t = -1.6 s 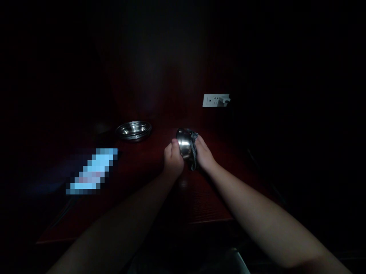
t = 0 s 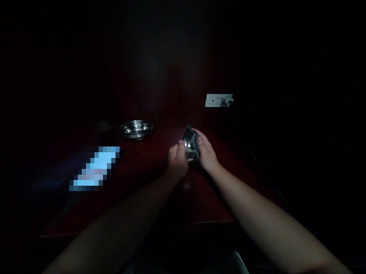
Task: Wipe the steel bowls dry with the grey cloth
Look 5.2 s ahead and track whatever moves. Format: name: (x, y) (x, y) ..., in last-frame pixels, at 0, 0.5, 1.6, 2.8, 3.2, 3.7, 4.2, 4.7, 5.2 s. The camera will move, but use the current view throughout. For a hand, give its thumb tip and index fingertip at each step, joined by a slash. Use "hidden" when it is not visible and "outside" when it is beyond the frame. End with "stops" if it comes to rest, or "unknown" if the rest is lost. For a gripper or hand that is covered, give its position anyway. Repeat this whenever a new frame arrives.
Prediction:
small steel bowl: (189, 146) (187, 144) (185, 140) (184, 143) (187, 143) (194, 142) (197, 141) (194, 141) (192, 141)
grey cloth: (195, 143) (195, 150) (199, 145) (189, 141) (190, 140) (198, 139) (204, 144) stops
left hand: (181, 140)/(190, 151) (181, 139)/(191, 142) (200, 154)/(199, 140) (188, 139)/(188, 135) (184, 137)/(190, 137) (192, 142)/(199, 143) (202, 150)/(210, 145) (205, 162)/(208, 151) (202, 162)/(205, 148)
right hand: (199, 138)/(192, 129) (197, 138)/(191, 134) (199, 137)/(194, 130) (193, 144)/(192, 127) (188, 147)/(188, 130) (202, 135)/(197, 128) (208, 130)/(198, 136) (208, 130)/(198, 136) (207, 131)/(195, 136)

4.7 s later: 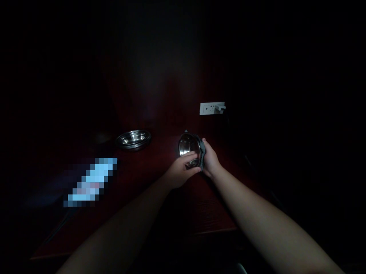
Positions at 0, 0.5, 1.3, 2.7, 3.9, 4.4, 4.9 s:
grey cloth: (202, 151) (201, 153) (202, 150) (203, 151) (193, 154) (199, 152) (200, 158)
left hand: (202, 169)/(204, 158) (199, 169)/(201, 155) (196, 174)/(201, 157) (199, 168)/(203, 162) (204, 176)/(201, 151) (203, 178)/(208, 162) (204, 178)/(205, 153)
right hand: (202, 138)/(193, 144) (201, 138)/(191, 144) (203, 138)/(196, 146) (203, 138)/(197, 144) (194, 143)/(191, 138) (201, 138)/(195, 141) (202, 138)/(192, 143)

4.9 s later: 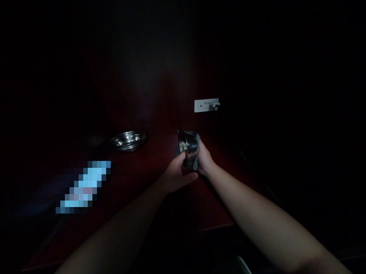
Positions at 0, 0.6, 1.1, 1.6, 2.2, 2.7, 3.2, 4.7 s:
grey cloth: (196, 156) (191, 154) (190, 151) (192, 149) (193, 151) (191, 150) (193, 148) (193, 147)
left hand: (200, 176)/(200, 151) (198, 172)/(193, 147) (197, 170)/(196, 149) (196, 171)/(198, 154) (198, 174)/(197, 150) (198, 170)/(194, 146) (198, 170)/(195, 148) (202, 178)/(199, 152)
right hand: (197, 136)/(187, 141) (193, 139)/(184, 144) (192, 140)/(185, 139) (193, 139)/(188, 137) (195, 138)/(186, 140) (193, 141)/(186, 139) (195, 140)/(187, 140) (195, 138)/(188, 141)

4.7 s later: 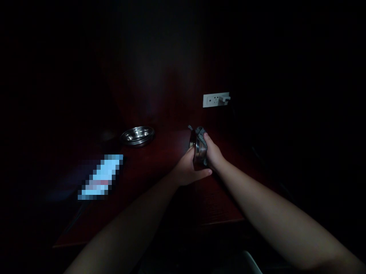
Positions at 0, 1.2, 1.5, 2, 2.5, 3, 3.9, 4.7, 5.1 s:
small steel bowl: (197, 148) (196, 148) (195, 148) (191, 145) (192, 141) (186, 139) (192, 146) stops
grey cloth: (202, 142) (202, 141) (203, 144) (200, 149) (197, 143) (189, 156) (198, 147) (197, 149) (202, 152)
left hand: (212, 173)/(208, 147) (214, 177)/(213, 152) (213, 177)/(210, 148) (206, 170)/(205, 146) (197, 153)/(200, 149) (184, 141)/(190, 146) (198, 152)/(197, 152) (196, 146)/(196, 145) (203, 154)/(200, 145)
right hand: (204, 133)/(196, 136) (205, 132)/(197, 134) (205, 131)/(194, 139) (204, 132)/(191, 139) (203, 134)/(188, 141) (194, 148)/(187, 135) (200, 137)/(194, 133) (198, 140)/(192, 135) (202, 135)/(192, 139)

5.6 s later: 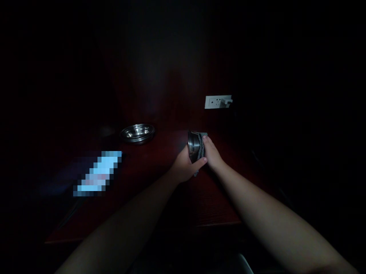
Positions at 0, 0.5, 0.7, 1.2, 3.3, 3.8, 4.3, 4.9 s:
small steel bowl: (194, 145) (192, 146) (190, 145) (187, 142) (193, 145) (193, 147) (186, 146) (191, 148)
left hand: (206, 160)/(202, 146) (208, 165)/(204, 144) (204, 160)/(202, 141) (192, 147)/(196, 137) (188, 143)/(199, 147) (188, 142)/(195, 153) (172, 138)/(180, 145) (185, 142)/(190, 154)
right hand: (204, 136)/(197, 138) (199, 138)/(194, 135) (202, 137)/(193, 135) (197, 141)/(193, 135) unknown

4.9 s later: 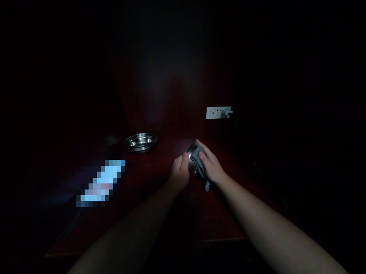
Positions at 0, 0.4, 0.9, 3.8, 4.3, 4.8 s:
left hand: (187, 152)/(192, 164) (192, 156)/(198, 164) (194, 159)/(200, 168) (190, 154)/(196, 151) (206, 169)/(203, 156) (201, 166)/(200, 154)
right hand: (200, 152)/(197, 141) (198, 150)/(196, 142) (206, 145)/(196, 154) unknown

